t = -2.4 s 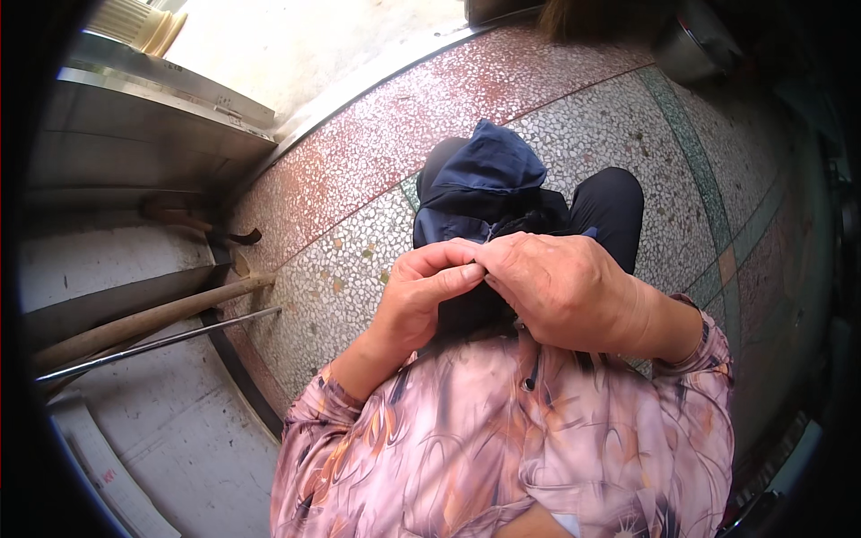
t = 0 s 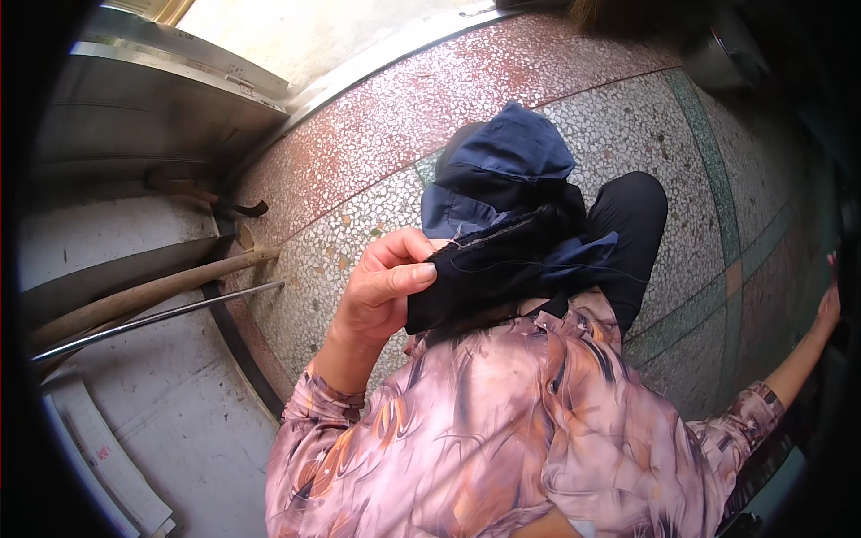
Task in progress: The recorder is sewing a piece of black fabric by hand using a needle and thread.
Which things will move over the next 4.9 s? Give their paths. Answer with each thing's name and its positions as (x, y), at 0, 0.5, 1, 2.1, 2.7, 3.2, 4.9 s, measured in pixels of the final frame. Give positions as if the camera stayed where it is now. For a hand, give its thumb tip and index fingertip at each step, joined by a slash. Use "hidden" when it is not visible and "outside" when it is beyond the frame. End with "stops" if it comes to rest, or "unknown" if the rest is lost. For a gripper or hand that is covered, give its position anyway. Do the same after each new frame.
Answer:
black and navy fabric garment: (503, 229) (482, 223) (476, 225) (474, 223) (469, 227) (472, 224) (502, 216)
left hand: (426, 292)/(431, 283) (441, 303)/(450, 287) (441, 305)/(450, 284) (441, 310)/(449, 286) (455, 301)/(461, 280) (460, 289)/(468, 270) (471, 281)/(483, 269)
right hand: (821, 242)/(821, 218) (529, 282)/(513, 276) (526, 283)/(508, 280) (523, 289)/(506, 286) (512, 270)/(501, 269) (509, 268)/(499, 269) (524, 312)/(518, 295)

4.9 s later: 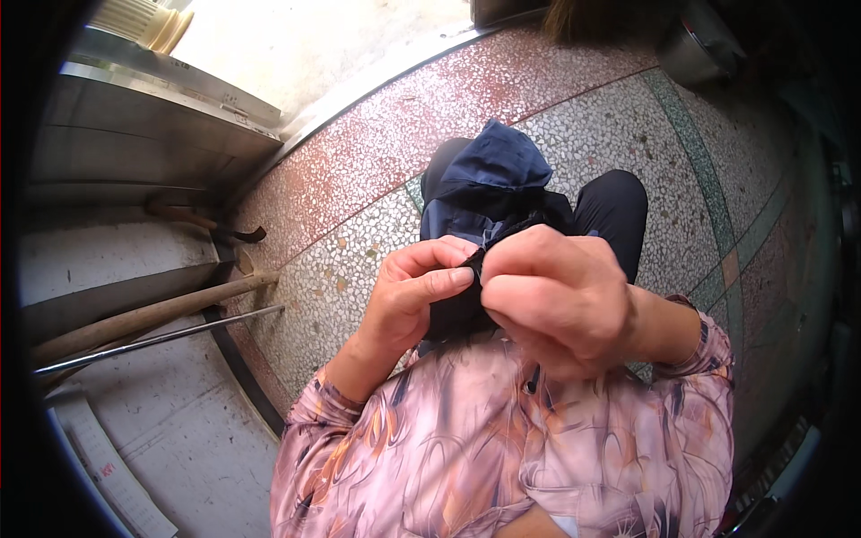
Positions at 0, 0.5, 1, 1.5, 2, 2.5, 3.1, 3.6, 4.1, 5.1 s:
black and navy fabric garment: (490, 215) (482, 231) (460, 234) (472, 233) (457, 224) (459, 225) (454, 223) (455, 229) (457, 227) (450, 218)
sewing needle with thread: hidden hidden hidden hidden (463, 270) (466, 274) (470, 270) (472, 267) (476, 265) (472, 251)
left hand: (460, 278)/(472, 267) (415, 262)/(429, 245) (385, 252)/(394, 239) (417, 288)/(427, 276) (431, 296)/(441, 274) (431, 295)/(442, 275) (443, 300)/(449, 277) (447, 290)/(451, 273) (444, 284)/(448, 268) (461, 278)/(462, 268)

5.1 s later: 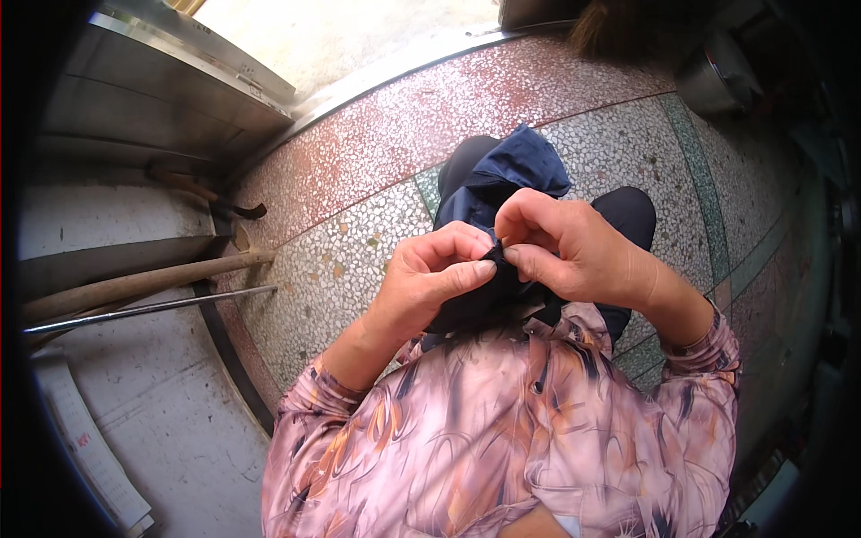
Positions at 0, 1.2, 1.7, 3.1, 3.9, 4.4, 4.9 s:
black and navy fabric garment: (484, 213) (490, 228) (496, 235) (497, 220) (497, 218) stops
sewing needle with thread: (503, 247) hidden hidden (495, 268) (489, 269) (492, 263) (491, 259)
left hand: (488, 273)/(490, 264) (425, 248)/(431, 238) (422, 259)/(428, 245) (461, 284)/(471, 266) (455, 282)/(466, 266) (462, 285)/(469, 268) (468, 280)/(473, 266)

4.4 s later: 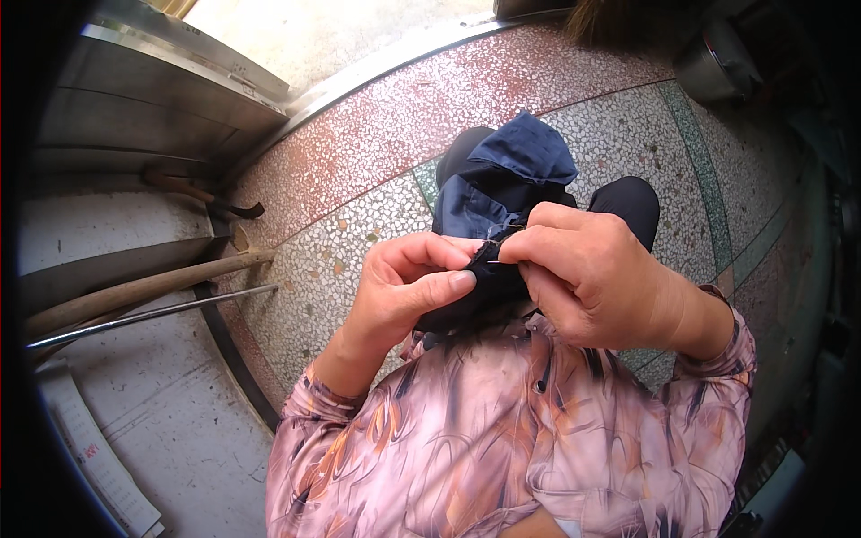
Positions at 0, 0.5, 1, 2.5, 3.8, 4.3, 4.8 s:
black and navy fabric garment: (499, 213) (498, 207) (488, 216) (486, 214) (494, 232) (503, 234) (459, 287)
left hand: (464, 284)/(471, 265) (470, 278)/(475, 264) (469, 271)/(473, 257) (487, 261)/(496, 252) (417, 242)/(424, 228) (395, 244)/(402, 229) (126, 298)/(142, 283)
right hand: (541, 273)/(526, 264) (527, 282)/(520, 263) (525, 251)/(517, 245) (517, 257)/(512, 253) (815, 322)/(814, 323) (757, 255)/(761, 243) (654, 212)/(644, 193)

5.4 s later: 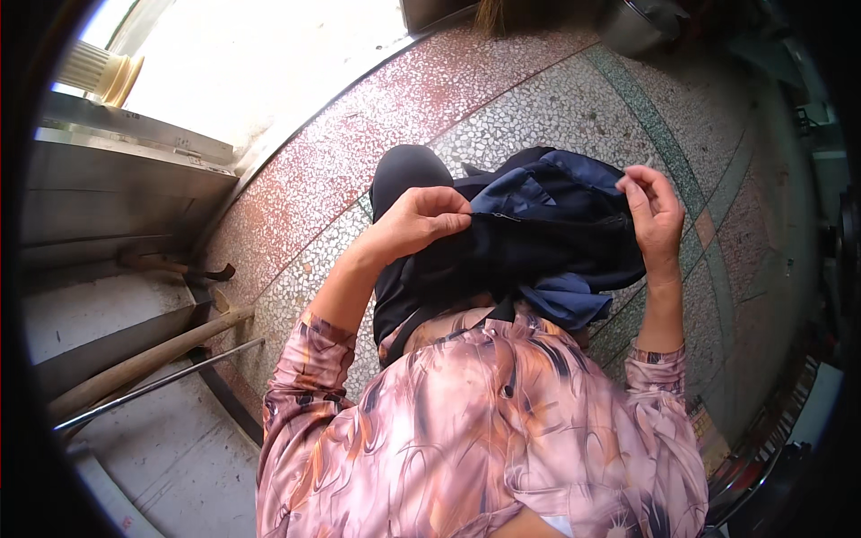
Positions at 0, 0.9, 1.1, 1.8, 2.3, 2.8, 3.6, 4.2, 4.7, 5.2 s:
black and navy fabric garment: (531, 239) (521, 233) (532, 234) (545, 236) (547, 234) (551, 222) (560, 215) (562, 212) (551, 238) (548, 228)
sewing needle with thread: hidden hidden hidden hidden (562, 255) (533, 249) (515, 247) (506, 252) (514, 191) (506, 286)
left hand: (467, 224)/(466, 222) (475, 282)/(478, 263) (492, 315)/(500, 274) (507, 307)/(515, 295) (508, 306)/(516, 290) (494, 292)/(503, 285) (501, 278)/(503, 271) (499, 285)/(500, 279) (469, 315)/(469, 303) (460, 292)/(467, 285)
right hand: (620, 192)/(623, 175) (565, 280)/(558, 272) (580, 294)/(571, 287) (589, 299)/(580, 292) (587, 292)/(582, 284) (548, 296)/(551, 277) (527, 286)/(525, 278) (523, 276)/(516, 273) (521, 220)/(502, 217) (534, 295)/(529, 292)

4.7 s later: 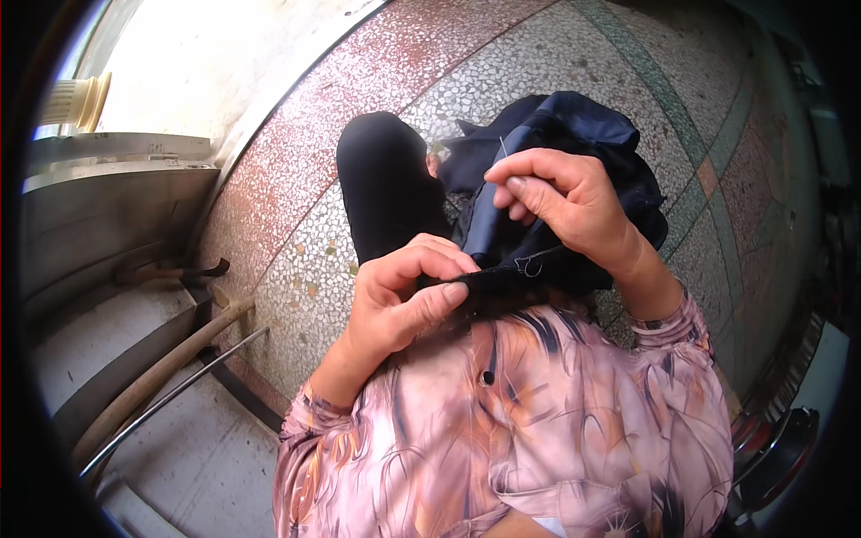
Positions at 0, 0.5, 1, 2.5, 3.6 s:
black and navy fabric garment: (552, 202) (547, 191) (551, 186) (537, 175) (546, 159)
sewing needle with thread: (504, 149) (503, 263) (493, 256) hidden (499, 241)
left hand: (463, 297)/(463, 283) (452, 272)/(459, 262) (446, 276)/(455, 265) (464, 284)/(472, 274) (479, 257)/(485, 251)
right hand: (515, 183)/(493, 180) (536, 271)/(530, 268) (538, 259)/(517, 254) (527, 259)/(517, 257) (514, 241)/(506, 222)

